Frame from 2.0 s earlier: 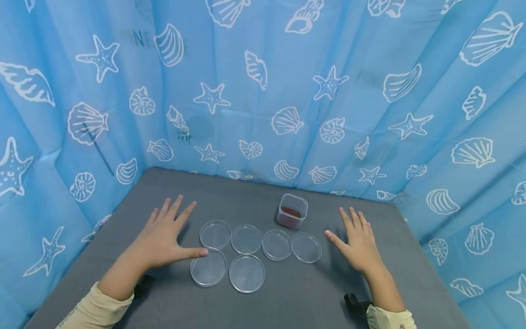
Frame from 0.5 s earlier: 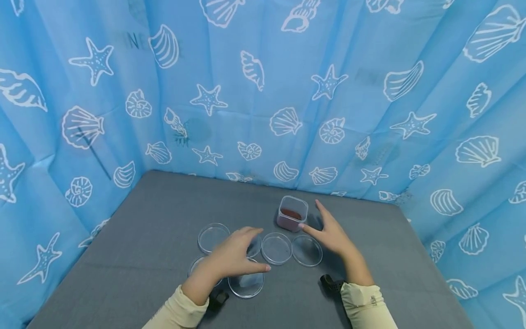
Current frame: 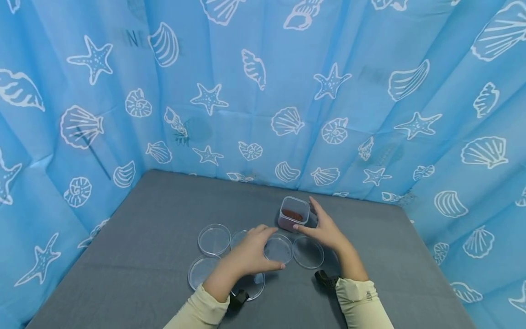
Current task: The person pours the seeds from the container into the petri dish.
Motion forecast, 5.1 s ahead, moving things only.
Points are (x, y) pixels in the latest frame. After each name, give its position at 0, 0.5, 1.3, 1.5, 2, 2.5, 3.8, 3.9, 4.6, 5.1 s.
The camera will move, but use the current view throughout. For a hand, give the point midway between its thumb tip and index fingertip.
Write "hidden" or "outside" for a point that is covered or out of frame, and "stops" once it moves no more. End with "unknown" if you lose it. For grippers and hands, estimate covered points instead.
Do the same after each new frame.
square clear plastic seed container: (293, 214) (294, 213) (295, 214) (296, 213) (301, 215) (297, 220) (293, 224) (293, 225) (290, 226) (288, 226)
right hand: (308, 211) (307, 212) (308, 213) (308, 212) (312, 216) (308, 220) (303, 224) (303, 224) (302, 224) (298, 224)

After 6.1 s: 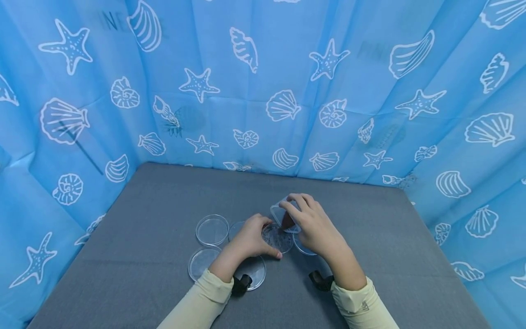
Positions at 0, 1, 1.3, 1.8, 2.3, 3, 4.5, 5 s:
square clear plastic seed container: (287, 216) (287, 216) (287, 216) (292, 205) (300, 202) stops
right hand: (297, 213) (297, 213) (296, 213) (304, 205) (315, 201) (326, 244) (321, 232) (316, 232)

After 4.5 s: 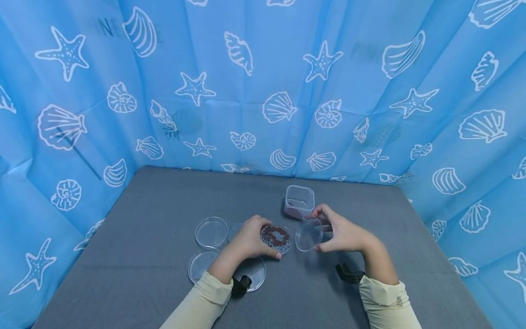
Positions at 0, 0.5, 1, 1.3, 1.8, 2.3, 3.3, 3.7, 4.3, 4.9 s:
clear petri dish lid: (309, 235) (304, 234) (305, 228) (306, 228) (294, 233) (283, 236) (278, 237) stops
right hand: (319, 231) (314, 231) (314, 227) (308, 227) (299, 234) (294, 238) (289, 241) (287, 243) (287, 244) (292, 244)

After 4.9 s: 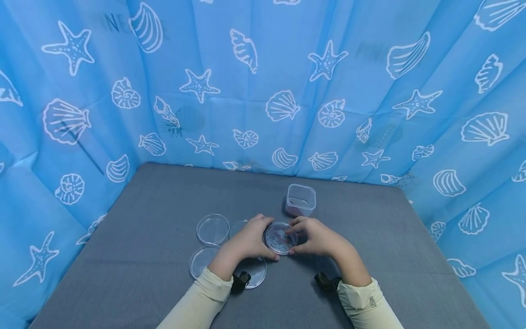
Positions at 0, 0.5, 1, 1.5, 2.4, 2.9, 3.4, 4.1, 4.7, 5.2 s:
left hand: (283, 237) (284, 232) (247, 223) (218, 227) (213, 226) (215, 227) stops
right hand: (293, 243) (293, 238) (303, 223) (320, 208) (313, 203) (312, 200) (311, 197) (310, 198) (311, 199) (303, 197)

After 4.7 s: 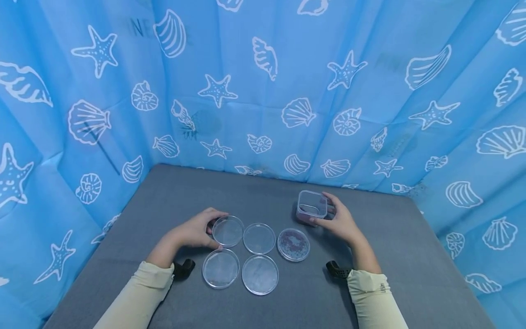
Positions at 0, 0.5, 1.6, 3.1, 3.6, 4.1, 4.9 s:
square clear plastic seed container: (311, 207) (304, 205) (258, 207) (243, 212) stops
right hand: (323, 205) (316, 203) (268, 206) (247, 211) stops

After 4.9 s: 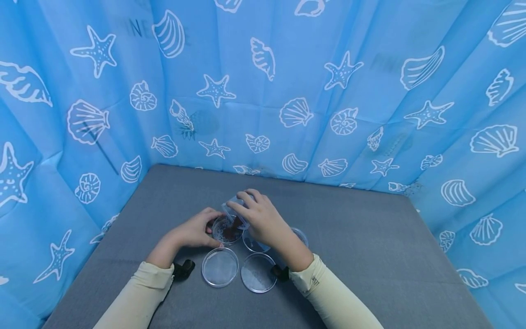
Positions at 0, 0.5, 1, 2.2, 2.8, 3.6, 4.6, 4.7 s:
square clear plastic seed container: (238, 212) (238, 212) (242, 211) (303, 203) stops
right hand: (242, 212) (243, 212) (250, 208) (313, 202) (314, 205) (304, 198) (270, 232) (269, 233)

